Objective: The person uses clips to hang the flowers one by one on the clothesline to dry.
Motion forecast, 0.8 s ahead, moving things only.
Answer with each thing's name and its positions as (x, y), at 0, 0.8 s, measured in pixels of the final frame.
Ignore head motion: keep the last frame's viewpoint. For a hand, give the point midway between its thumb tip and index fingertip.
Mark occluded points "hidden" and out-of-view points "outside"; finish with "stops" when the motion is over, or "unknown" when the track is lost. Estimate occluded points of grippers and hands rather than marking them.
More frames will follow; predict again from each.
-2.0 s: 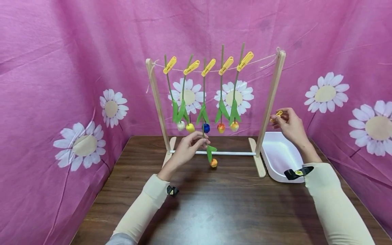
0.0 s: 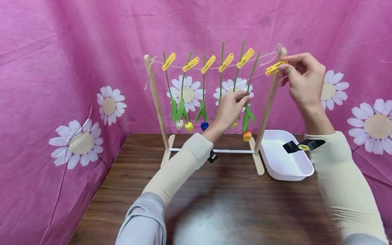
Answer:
orange artificial tulip: (248, 103) (251, 95)
yellow clothespin: (276, 67) (270, 49)
left hand: (257, 95) (260, 85)
right hand: (287, 59) (283, 36)

